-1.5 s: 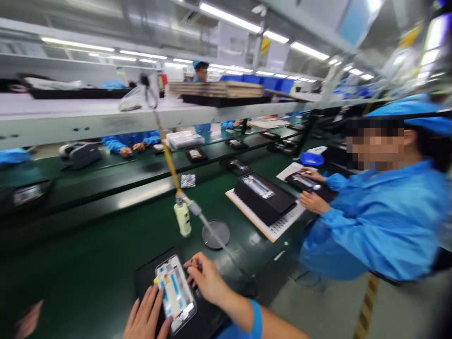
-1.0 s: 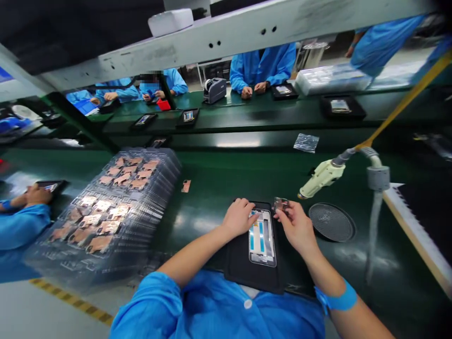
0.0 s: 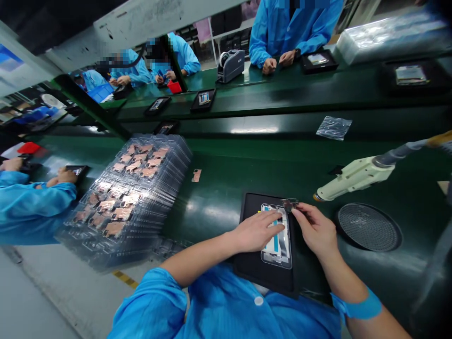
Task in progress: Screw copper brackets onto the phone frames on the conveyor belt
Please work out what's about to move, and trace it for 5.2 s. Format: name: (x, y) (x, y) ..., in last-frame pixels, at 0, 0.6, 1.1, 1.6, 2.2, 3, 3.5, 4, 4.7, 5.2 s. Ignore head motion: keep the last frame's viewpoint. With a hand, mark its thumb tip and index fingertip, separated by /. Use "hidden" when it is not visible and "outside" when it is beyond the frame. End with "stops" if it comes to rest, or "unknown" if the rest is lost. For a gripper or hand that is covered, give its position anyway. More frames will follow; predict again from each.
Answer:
black tray with phone frame: (270, 241) (264, 239) (265, 240) (265, 240) (266, 241) (266, 241) (280, 232) (288, 233) stops
copper bracket: (290, 203) (280, 204) (266, 211) (264, 212) (263, 213) (263, 212) (293, 207) stops
pale green electric screwdriver: (353, 178) (353, 178) (353, 178) (353, 178) (353, 178) (353, 178) (362, 174) (439, 205) (429, 211) (424, 212)
left hand: (275, 234)/(282, 228) (263, 239)/(274, 234) (265, 243)/(274, 238) (265, 241)/(273, 234) (268, 241)/(271, 226) (268, 241)/(270, 226) (288, 228)/(281, 200) (297, 229)/(288, 201) stops
right hand: (293, 211)/(293, 206) (290, 208)/(286, 205) (274, 212)/(269, 210) (272, 213)/(267, 210) (276, 224)/(264, 213) (270, 220)/(260, 210) (336, 174)/(353, 161) (382, 193)/(401, 188) (379, 200)/(399, 194) (378, 201)/(406, 196)

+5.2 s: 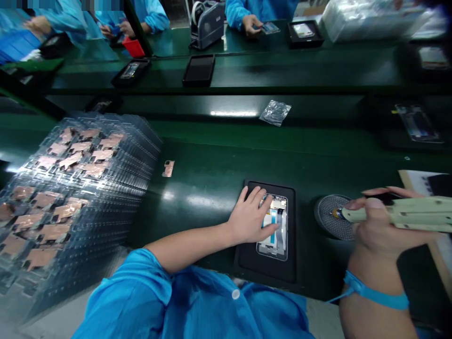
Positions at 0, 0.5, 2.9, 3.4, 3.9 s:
black tray with phone frame: (269, 231) (288, 233) hidden (194, 115) (194, 115)
pale green electric screwdriver: (410, 214) (304, 200) outside hidden hidden
left hand: (279, 227)/(272, 198) (279, 229)/(280, 207) unknown
right hand: (362, 199)/(387, 193) (297, 188)/(317, 176) (350, 187)/(336, 181) unknown

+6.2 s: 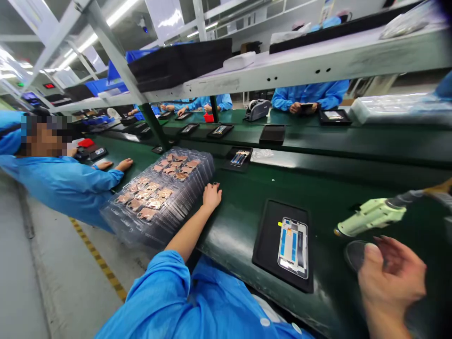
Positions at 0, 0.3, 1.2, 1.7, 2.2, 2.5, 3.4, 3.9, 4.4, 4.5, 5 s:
copper bracket: hidden hidden (311, 243) (304, 220) (299, 221) (292, 226) (287, 234) (283, 232) stops
left hand: (221, 191)/(217, 187) (219, 189)/(215, 186) (292, 236)/(294, 226) (283, 230)/(281, 223) (293, 243)/(296, 238) (291, 253)/(297, 249) (290, 258)/(295, 253) (289, 259)/(291, 244) stops

